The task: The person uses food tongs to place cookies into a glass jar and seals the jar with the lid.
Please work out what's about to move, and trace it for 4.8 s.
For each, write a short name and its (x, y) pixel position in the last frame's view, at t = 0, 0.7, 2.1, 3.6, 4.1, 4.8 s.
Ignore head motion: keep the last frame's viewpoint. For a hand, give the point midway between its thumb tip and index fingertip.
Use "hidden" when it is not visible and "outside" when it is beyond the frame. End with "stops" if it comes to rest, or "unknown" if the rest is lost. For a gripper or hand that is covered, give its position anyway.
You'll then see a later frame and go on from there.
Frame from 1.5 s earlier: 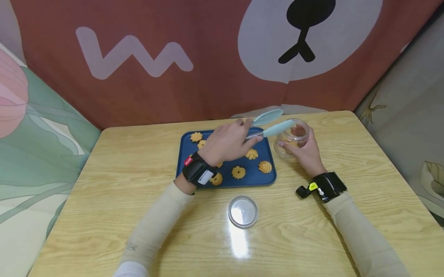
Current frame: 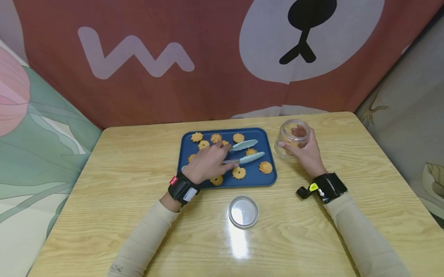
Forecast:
light blue food tongs: (232, 155) (231, 157) (231, 157) (233, 151) (234, 149) (243, 142)
golden butter cookie: (251, 152) (251, 152) (251, 153) (254, 145) (256, 142) (266, 132)
left hand: (237, 157) (236, 159) (235, 162) (238, 153) (240, 151) (248, 142)

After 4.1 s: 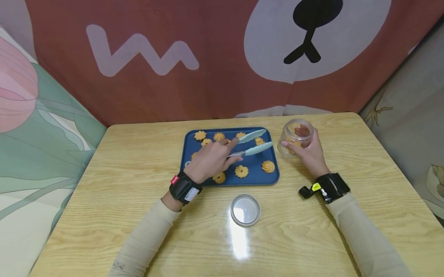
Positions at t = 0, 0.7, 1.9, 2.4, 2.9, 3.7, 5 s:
light blue food tongs: (237, 148) (247, 141) (269, 131) (270, 131) (271, 131) (246, 147) (241, 167)
golden butter cookie: (259, 142) (270, 132) (293, 126) (293, 127) hidden hidden hidden
left hand: (243, 150) (251, 141) (275, 131) (276, 130) (276, 130) (254, 149) (248, 169)

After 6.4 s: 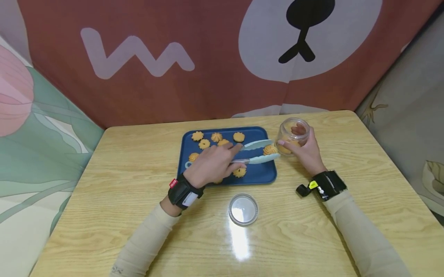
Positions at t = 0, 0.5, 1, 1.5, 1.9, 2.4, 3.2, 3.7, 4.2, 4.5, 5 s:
light blue food tongs: (241, 155) (254, 141) (266, 130) (266, 126) (269, 127) (270, 128) (252, 135) (227, 151) (209, 168) (209, 171) (208, 175)
swirled golden cookie: (270, 150) (287, 134) (296, 124) (293, 122) (295, 123) hidden hidden hidden hidden hidden hidden
left hand: (246, 157) (259, 143) (271, 131) (271, 128) (273, 129) (275, 130) (259, 137) (234, 154) (217, 170) (218, 174) (218, 178)

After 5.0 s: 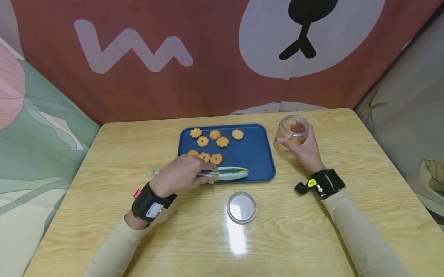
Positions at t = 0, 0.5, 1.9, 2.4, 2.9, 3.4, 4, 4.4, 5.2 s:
light blue food tongs: (207, 173) (208, 169) (251, 131) (265, 129) (270, 130) (272, 130) (260, 128) (240, 126) (219, 136)
left hand: (217, 176) (218, 172) (260, 134) (275, 131) (276, 137) (278, 137) (267, 131) (249, 130) (224, 142)

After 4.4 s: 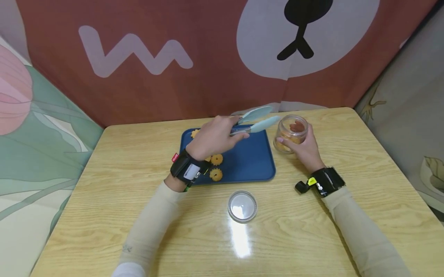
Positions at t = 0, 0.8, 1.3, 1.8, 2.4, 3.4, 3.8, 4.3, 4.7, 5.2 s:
light blue food tongs: (239, 126) (219, 136) (218, 140) (218, 139) (219, 138) (244, 127) (259, 124) (267, 123) stops
round scalloped cookie: (237, 134) (237, 134) (237, 134) (235, 131) (236, 129) (266, 115) (284, 114) (290, 114) (290, 118) hidden
left hand: (248, 130) (224, 142) (223, 145) (223, 144) (225, 144) (250, 130) (266, 126) (272, 126) stops

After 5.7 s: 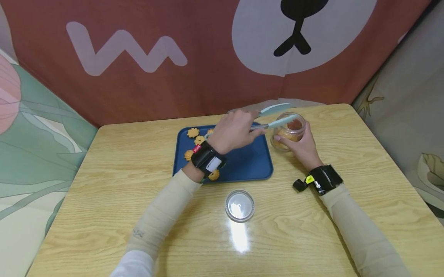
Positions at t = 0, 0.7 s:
light blue food tongs: (256, 122) (213, 124)
left hand: (264, 126) (224, 128)

